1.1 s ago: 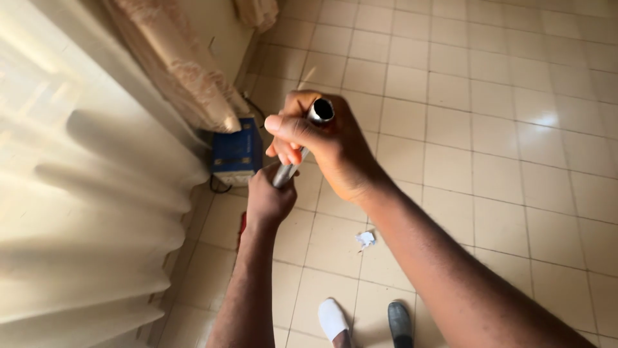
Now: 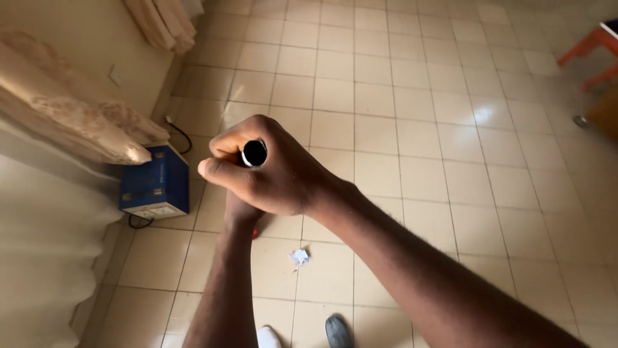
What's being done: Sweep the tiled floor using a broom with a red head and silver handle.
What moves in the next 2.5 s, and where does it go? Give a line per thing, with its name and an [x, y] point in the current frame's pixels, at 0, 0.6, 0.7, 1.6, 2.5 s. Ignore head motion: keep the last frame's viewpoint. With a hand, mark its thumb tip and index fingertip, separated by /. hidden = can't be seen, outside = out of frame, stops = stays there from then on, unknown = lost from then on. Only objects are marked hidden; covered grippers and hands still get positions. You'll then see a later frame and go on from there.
broom with red head and silver handle: [254, 179] [243, 302] [237, 331] outside outside
left hand: [282, 162]/[274, 154] [247, 288]/[239, 281] [250, 310]/[234, 292] [271, 347]/[262, 338] outside
right hand: [207, 169]/[262, 171] [253, 304]/[271, 316] [262, 326]/[280, 335] outside outside

